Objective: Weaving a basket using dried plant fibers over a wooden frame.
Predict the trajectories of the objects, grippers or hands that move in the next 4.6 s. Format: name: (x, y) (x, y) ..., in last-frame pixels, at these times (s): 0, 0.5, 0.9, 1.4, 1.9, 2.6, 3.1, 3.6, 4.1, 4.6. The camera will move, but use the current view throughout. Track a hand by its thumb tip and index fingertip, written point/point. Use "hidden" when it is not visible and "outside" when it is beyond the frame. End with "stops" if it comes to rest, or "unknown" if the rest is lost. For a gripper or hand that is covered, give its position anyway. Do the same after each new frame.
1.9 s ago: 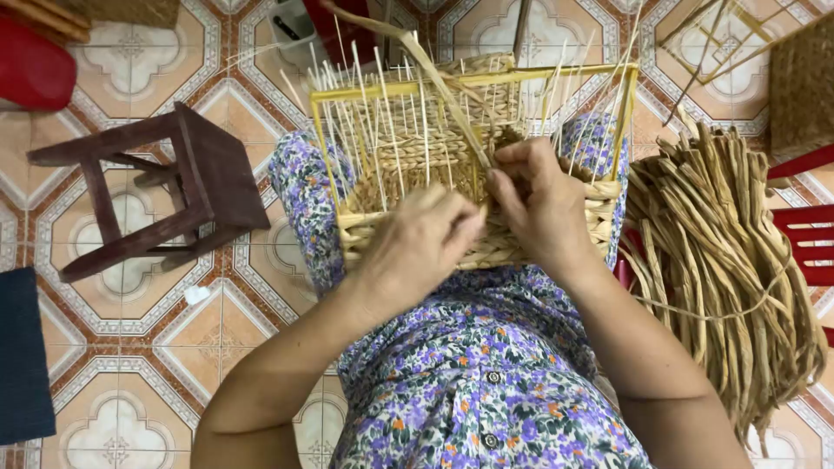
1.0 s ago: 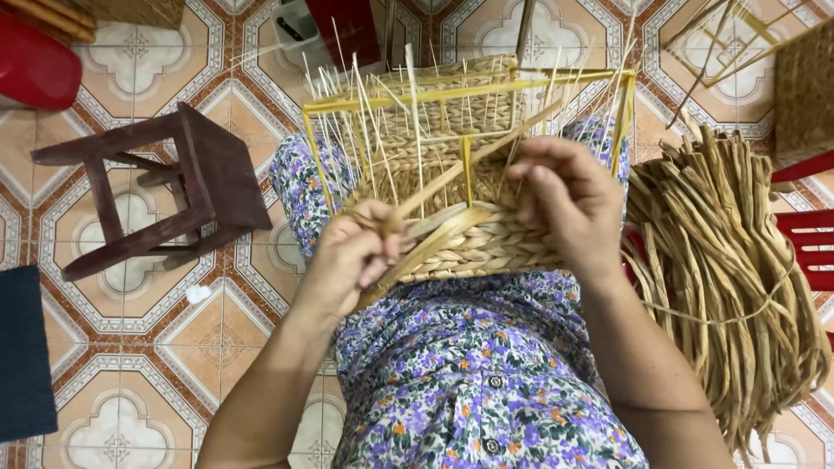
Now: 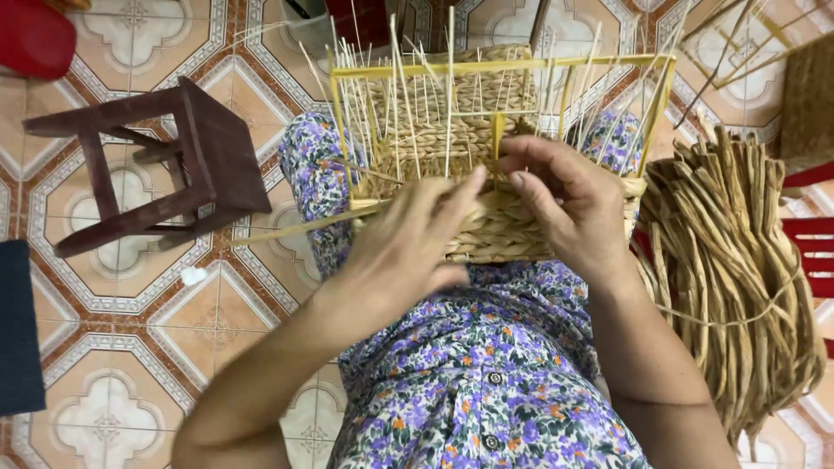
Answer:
dried plant fiber strand: (339, 219) (277, 107) (393, 84) (342, 238) (435, 202) (423, 61) (427, 215) (385, 206) (365, 215) (365, 215)
left hand: (469, 268)/(474, 177) (464, 218)/(440, 194) (470, 155)/(473, 162) (481, 262)/(469, 188) (422, 209)/(417, 194) (448, 140)/(450, 159) (412, 201)/(406, 190) (380, 208)/(379, 195) (275, 204)/(269, 194) (367, 180)/(366, 166)
right hand: (515, 174)/(511, 142) (469, 183)/(478, 172) (511, 164)/(505, 155) (482, 187)/(462, 166) (451, 207)/(444, 179) (473, 167)/(473, 159) (464, 181)/(466, 176) (487, 175)/(486, 149) (724, 219)/(727, 213) (769, 189)/(767, 186)

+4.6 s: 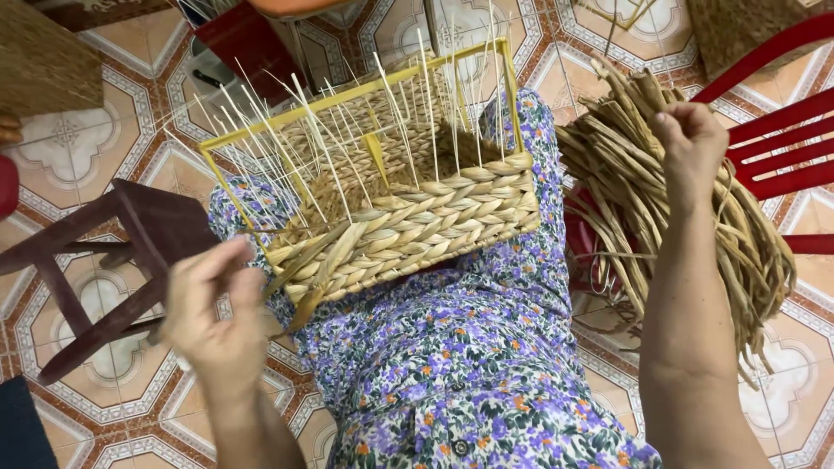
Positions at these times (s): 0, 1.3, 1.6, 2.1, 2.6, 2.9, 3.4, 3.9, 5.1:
dried plant fiber strand: (648, 104) (72, 459) (186, 335) (218, 304) (214, 328) (276, 267) (160, 271) (101, 294) (190, 296)
left hand: (240, 258)/(233, 248) (153, 378)/(157, 338) (302, 284)/(290, 268) (340, 245)/(325, 233) (322, 279)/(312, 238) (270, 280)/(270, 264) (302, 211)/(317, 214) (248, 259)/(219, 243) (312, 274)/(284, 256)
right hand: (665, 116)/(662, 115) (381, 232)/(358, 204) (348, 217)/(352, 212) (364, 265)/(372, 263) (331, 209)/(337, 203) (307, 266)/(293, 232) (330, 221)/(328, 212) (309, 250)/(292, 237) (339, 155)/(327, 144)

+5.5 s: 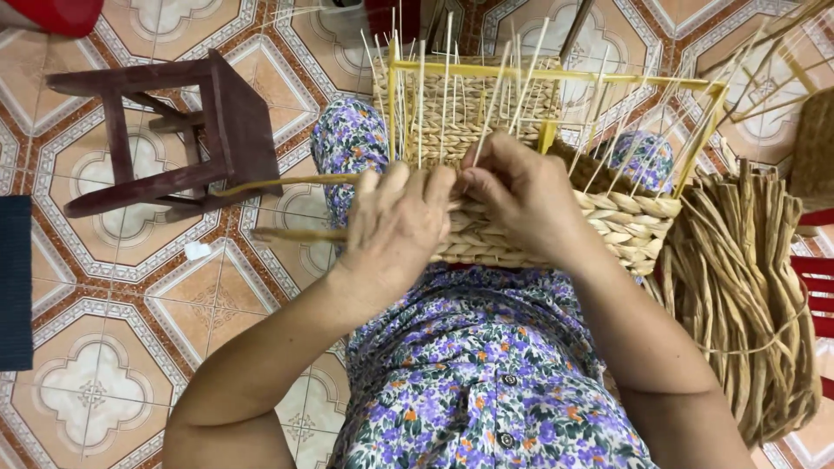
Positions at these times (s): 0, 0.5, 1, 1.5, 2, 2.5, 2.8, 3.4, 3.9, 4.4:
dried plant fiber strand: (306, 181) (268, 177) (412, 91) (300, 194) (289, 240) (336, 90) (411, 85) (370, 218) (348, 201) (356, 93)
left hand: (440, 202)/(439, 188) (430, 194)/(419, 163) (436, 129)/(451, 138) (424, 196)/(401, 154) (400, 216)/(412, 185) (401, 182)/(394, 169) (415, 140)/(417, 157) (413, 233)/(382, 198) (355, 205)/(351, 192) (389, 188)/(382, 182)
right hand: (469, 172)/(470, 169) (443, 190)/(446, 181) (469, 171)/(469, 167) (444, 191)/(444, 187) (470, 163)/(466, 169) (428, 175)/(433, 171) (444, 162)/(441, 156) (434, 185)/(426, 174) (400, 205)/(401, 182) (414, 168)/(427, 148)

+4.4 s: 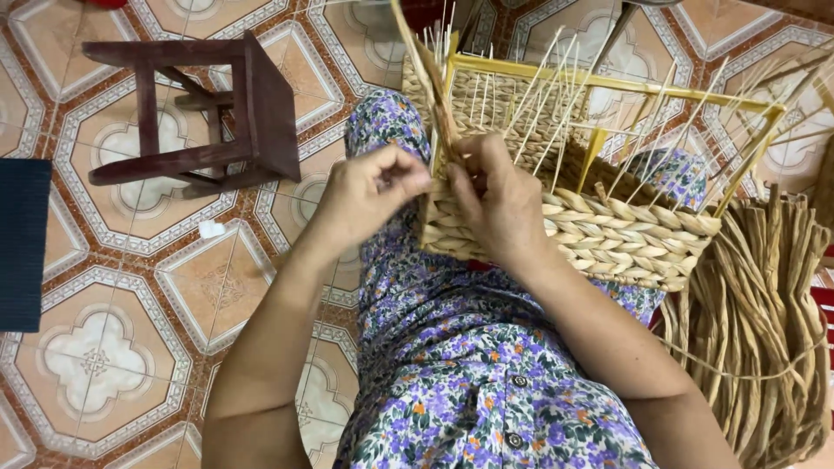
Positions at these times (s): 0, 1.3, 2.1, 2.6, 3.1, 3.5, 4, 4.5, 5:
partly woven basket on yellow frame: (586, 180) (580, 172) (580, 176) (602, 173) (572, 162) (519, 162) (516, 150) stops
dried plant fiber strand: (427, 78) (349, 102) (402, 179) (402, 192) (692, 230) (692, 230) (692, 230) (808, 140) (729, 195)
left hand: (423, 181)/(416, 175) (318, 127)/(327, 125) (410, 177)/(412, 162) (422, 158)/(429, 146) (384, 84)/(386, 81) (389, 136)/(376, 120) (475, 130)/(471, 106) (670, 173)/(662, 171) (607, 190)/(602, 185)
right hand: (453, 163)/(470, 144) (601, 174)/(593, 159) (442, 172)/(440, 127) (461, 167)/(475, 141) (795, 228)/(799, 205) (665, 206)/(668, 184) (641, 190)/(650, 181) (659, 189)/(658, 184) (647, 188)/(647, 187)

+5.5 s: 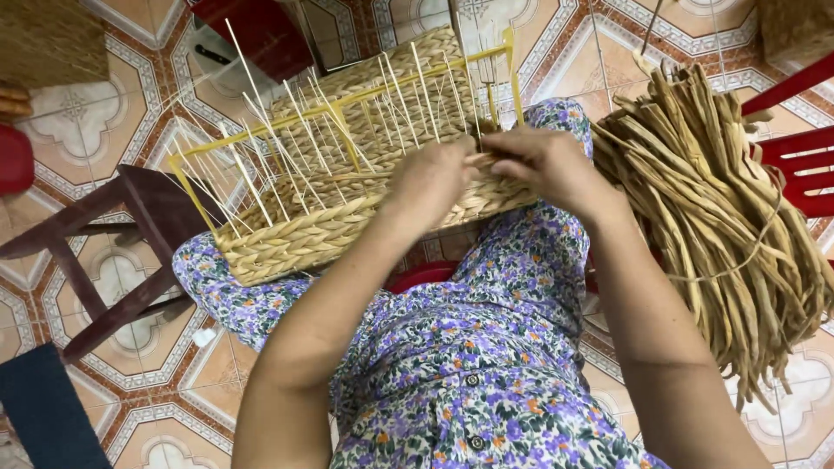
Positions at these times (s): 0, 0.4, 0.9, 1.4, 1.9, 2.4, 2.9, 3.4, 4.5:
dried plant fiber strand: (480, 159) (384, 121) (320, 177) (323, 238) (305, 247) (307, 253) (306, 267) (325, 117) (316, 198)
left hand: (476, 170)/(466, 167) (488, 164)/(481, 173) (475, 150)/(462, 104) (477, 196)/(460, 163) (474, 155)/(449, 146) (479, 151)/(466, 152) (445, 185)/(447, 174) (443, 167)/(436, 160) (444, 214)/(426, 174)
right hand: (495, 166)/(484, 143) (496, 145)/(497, 142) (489, 153)/(486, 157) (493, 146)/(499, 143) (476, 155)/(478, 147) (480, 149)/(475, 150) (463, 174)/(455, 149) (463, 157)/(460, 144) (451, 157)/(453, 151)

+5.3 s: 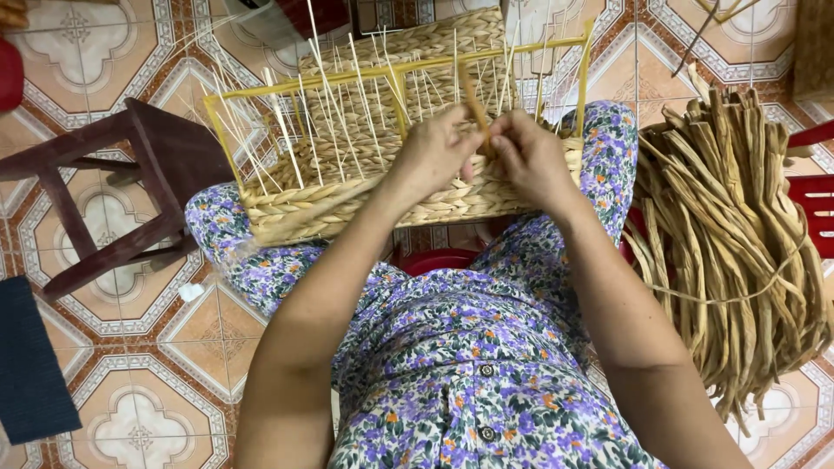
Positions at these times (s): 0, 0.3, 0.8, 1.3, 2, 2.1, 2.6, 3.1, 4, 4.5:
dried plant fiber strand: (339, 202) (475, 164) (437, 208) (401, 251) (406, 253) (406, 253) (406, 253) (406, 253) (477, 198) hidden
dried plant fiber strand: hidden hidden hidden hidden hidden hidden (662, 144) (503, 139) (340, 209) (336, 199)
left hand: (483, 136)/(482, 138) (487, 146)/(467, 147) (496, 169)/(494, 165) (411, 176)/(411, 169) (342, 176)/(345, 167) (353, 174)/(358, 165) (551, 191)/(562, 157) (329, 88)/(358, 82) (487, 176)/(481, 172) (495, 174)/(489, 167)
right hand: (494, 139)/(493, 143) (493, 147)/(484, 146) (490, 142)/(489, 137) (484, 148)/(486, 140) (718, 182)/(718, 180) (707, 183)/(712, 178) (679, 151)/(680, 151) (669, 192)/(667, 179) (511, 164)/(521, 160) (514, 187)/(523, 184)

